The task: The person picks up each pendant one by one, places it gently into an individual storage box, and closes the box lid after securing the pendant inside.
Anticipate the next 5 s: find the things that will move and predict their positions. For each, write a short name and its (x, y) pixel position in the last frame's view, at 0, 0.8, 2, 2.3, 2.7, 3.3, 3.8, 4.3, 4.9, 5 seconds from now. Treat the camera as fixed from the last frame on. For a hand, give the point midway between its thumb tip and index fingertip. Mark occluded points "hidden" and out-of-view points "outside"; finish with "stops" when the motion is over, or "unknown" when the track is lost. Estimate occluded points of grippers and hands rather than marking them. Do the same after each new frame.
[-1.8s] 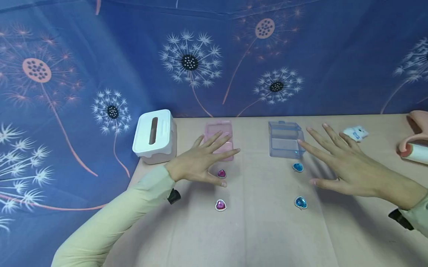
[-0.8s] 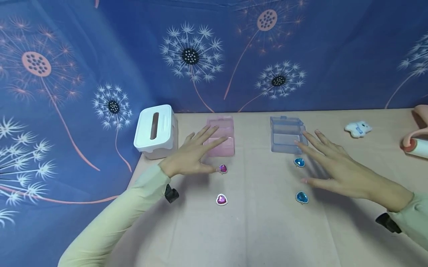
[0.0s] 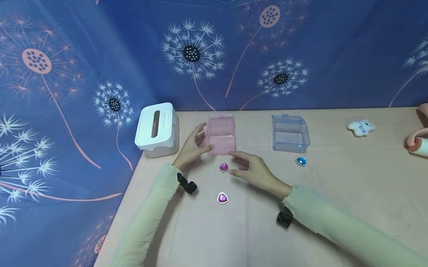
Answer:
pink heart pendant: (224, 168) (224, 168) (216, 134) (212, 130) (212, 135) (213, 141) hidden hidden (214, 144) (214, 144)
right hand: (235, 162) (227, 171) (220, 137) (216, 132) (215, 137) (216, 143) (219, 145) (220, 145) (224, 148) (223, 155)

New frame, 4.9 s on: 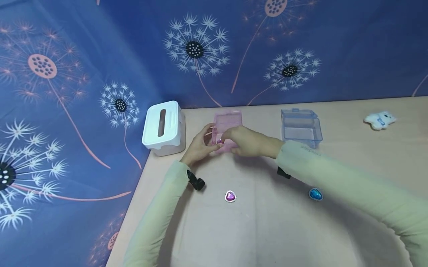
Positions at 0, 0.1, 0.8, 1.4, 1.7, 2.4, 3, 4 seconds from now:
pink heart pendant: (230, 197) (230, 197) (230, 197) (230, 198) (230, 199) (226, 151) (227, 132) (229, 139)
right hand: (230, 146) (229, 154) (235, 203) (235, 203) (234, 204) (229, 154) (231, 134) (235, 140)

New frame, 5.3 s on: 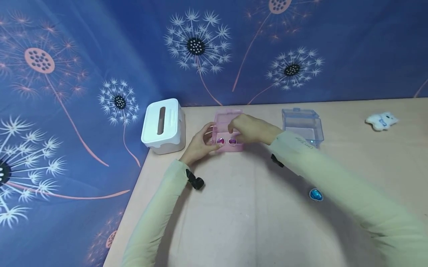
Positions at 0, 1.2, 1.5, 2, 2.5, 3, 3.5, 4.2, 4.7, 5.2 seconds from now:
blue heart pendant: (315, 157) (315, 157) (315, 157) (315, 158) (319, 163) (323, 167) (327, 156) (313, 122) (300, 121) (292, 128)
left hand: (223, 134) (284, 110) (299, 122) (300, 126) stops
right hand: (237, 137) (319, 151) (322, 157) (318, 161) (321, 166) (325, 170) (332, 161) (317, 125) (303, 123) (297, 131)

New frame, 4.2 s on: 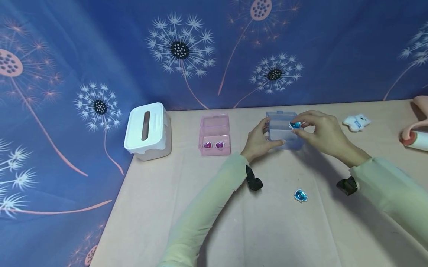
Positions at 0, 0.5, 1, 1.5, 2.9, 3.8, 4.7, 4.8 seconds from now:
blue heart pendant: (296, 125) (283, 124) (276, 131) (274, 135) stops
right hand: (299, 127) (286, 126) (281, 134) (281, 136) (286, 133) (303, 192) (302, 201) (301, 202)

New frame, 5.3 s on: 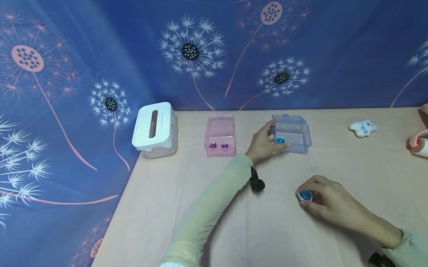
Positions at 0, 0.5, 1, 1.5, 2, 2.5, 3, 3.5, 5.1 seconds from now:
blue heart pendant: (305, 195) (310, 164) (305, 130) (296, 128) (292, 134) (293, 138) stops
right hand: (306, 200) (312, 168) (307, 133) (298, 131) (296, 137) (298, 141) (298, 143) (299, 143) (317, 110)

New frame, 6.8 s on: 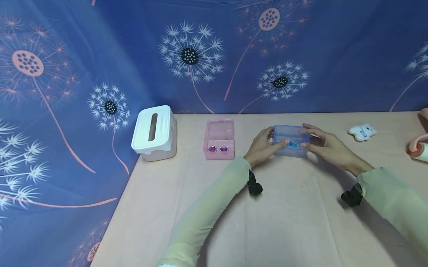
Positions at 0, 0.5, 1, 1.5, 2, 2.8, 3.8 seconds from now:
left hand: (289, 133) (288, 134) (288, 135) (278, 130) (229, 137) (213, 142) (214, 143)
right hand: (307, 139) (305, 138) (304, 137) (304, 138) (285, 121) (238, 127) (231, 109)

